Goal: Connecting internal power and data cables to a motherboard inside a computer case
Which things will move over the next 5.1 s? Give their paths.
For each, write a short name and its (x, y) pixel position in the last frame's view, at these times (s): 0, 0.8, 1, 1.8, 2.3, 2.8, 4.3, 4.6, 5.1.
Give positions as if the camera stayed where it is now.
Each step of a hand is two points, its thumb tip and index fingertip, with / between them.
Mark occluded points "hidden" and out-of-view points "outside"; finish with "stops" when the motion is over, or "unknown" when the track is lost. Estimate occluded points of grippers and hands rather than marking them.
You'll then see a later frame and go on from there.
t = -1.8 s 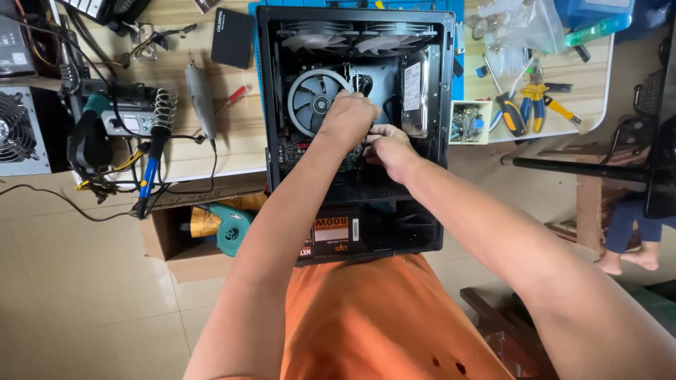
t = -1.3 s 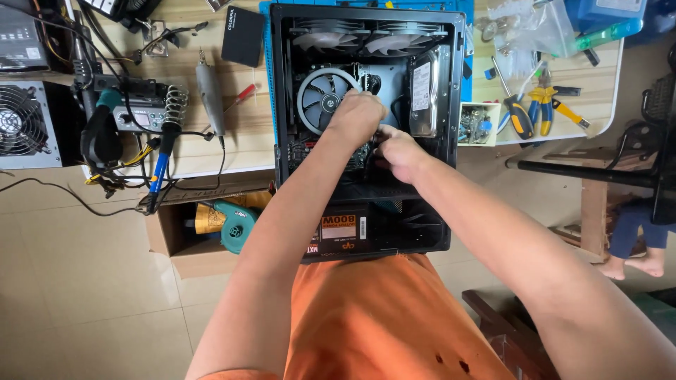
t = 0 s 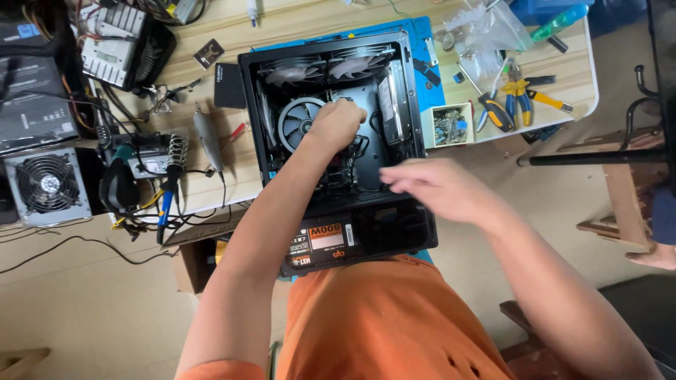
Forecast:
black internal cable: (359, 142) (355, 153) (355, 156) (349, 155) (353, 149) (347, 148) (355, 150) stops
left hand: (356, 127)/(357, 127) (364, 134)/(358, 136) (363, 132)/(358, 136) (361, 145)/(353, 137) (363, 141)/(357, 132) (353, 144)/(349, 136) (363, 147)/(358, 130) stops
right hand: (408, 180)/(381, 171) (424, 204)/(419, 187) (419, 207)/(417, 189) (420, 207)/(418, 190) (421, 206)/(419, 189) (422, 206)/(420, 191) (458, 258)/(453, 253) (430, 299)/(430, 298) (457, 284)/(451, 279)

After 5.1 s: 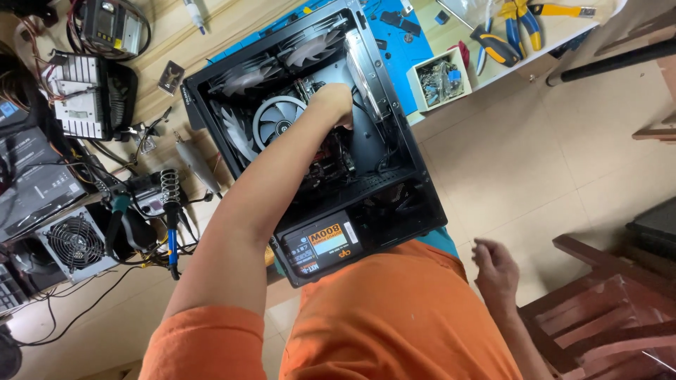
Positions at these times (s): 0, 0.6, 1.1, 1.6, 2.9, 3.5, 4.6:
black internal cable: (344, 133) (349, 133) (349, 127) (349, 128) (352, 130) (350, 131) (370, 162)
left hand: (349, 131)/(338, 118) (350, 113)/(349, 104) (354, 119)/(350, 105) (342, 121)/(347, 109) (349, 137)/(348, 113) (349, 113)/(352, 119) (341, 186)/(338, 191)
right hand: (482, 247)/(475, 242) (350, 140)/(349, 133) (359, 134)/(349, 125) (358, 143)/(349, 129) (368, 221)/(361, 192) (420, 205)/(425, 169) (425, 199)/(424, 173)

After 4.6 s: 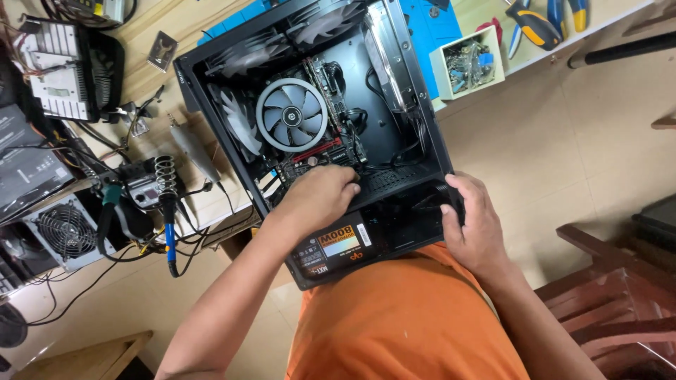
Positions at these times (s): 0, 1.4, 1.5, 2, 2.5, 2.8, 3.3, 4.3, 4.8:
black internal cable: (389, 161) (402, 150) (404, 149) (408, 150) (417, 152) (400, 148) (406, 144) stops
left hand: (356, 187)/(351, 191) (410, 153)/(412, 149) (412, 150)/(413, 148) (414, 151)/(418, 151) (419, 154)/(429, 150) (398, 145)/(403, 143) (411, 142)/(414, 142) (412, 140)/(416, 134) (408, 145)/(414, 140)

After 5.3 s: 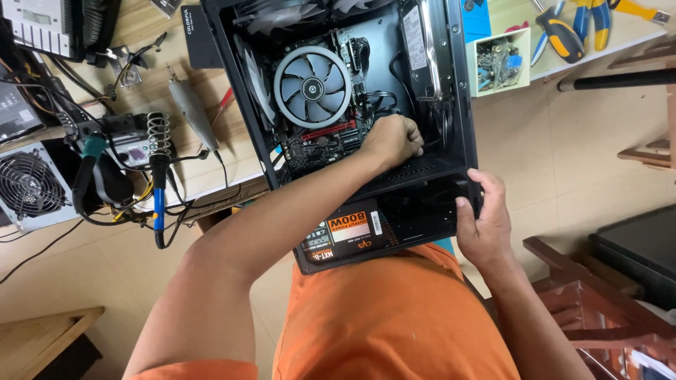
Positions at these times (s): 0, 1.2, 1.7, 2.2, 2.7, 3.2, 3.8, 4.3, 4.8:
black internal cable: (420, 146) (431, 147) (414, 139) (418, 145) (426, 141) (431, 142) (433, 149) stops
left hand: (421, 151)/(423, 149) (443, 152)/(450, 148) (407, 142)/(420, 135) (421, 150)/(424, 145) (436, 147)/(435, 149) (443, 149)/(444, 149) (437, 154)/(443, 151) (443, 151)/(447, 152) (445, 153)/(446, 152)

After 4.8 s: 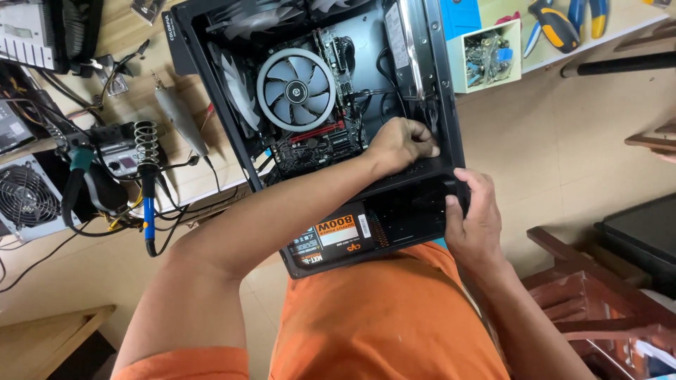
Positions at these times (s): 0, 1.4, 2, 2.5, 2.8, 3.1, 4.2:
left hand: (436, 151)/(436, 150) (432, 137)/(432, 139) (436, 152)/(440, 146) (438, 151)/(439, 149) (434, 150)/(436, 145) (426, 153)/(432, 145) (426, 149)/(433, 142)

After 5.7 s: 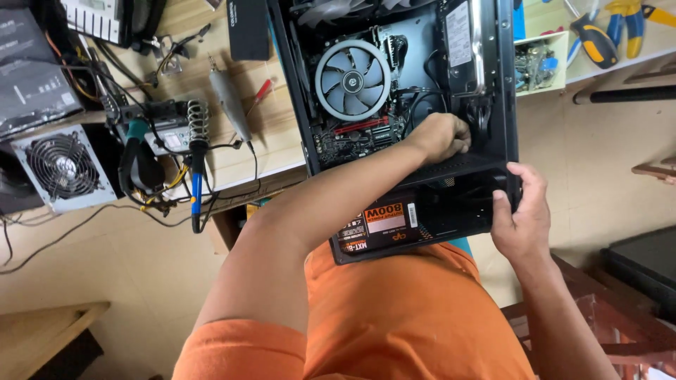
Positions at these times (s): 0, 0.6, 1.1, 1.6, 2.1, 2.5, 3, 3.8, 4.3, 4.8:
black internal cable: (461, 137) (442, 139) (415, 139) (444, 139) stops
left hand: (463, 148)/(466, 151) (445, 150)/(448, 150) (413, 144)/(419, 139) (451, 256)/(457, 246) (450, 285)/(452, 273) (435, 289)/(435, 278) (433, 290)/(434, 278) (431, 278)/(431, 266) (430, 280)/(429, 268) (425, 271)/(427, 260)
right hand: (501, 194)/(515, 166) (528, 185)/(520, 167) (599, 4)/(596, 1) outside outside outside outside outside outside outside

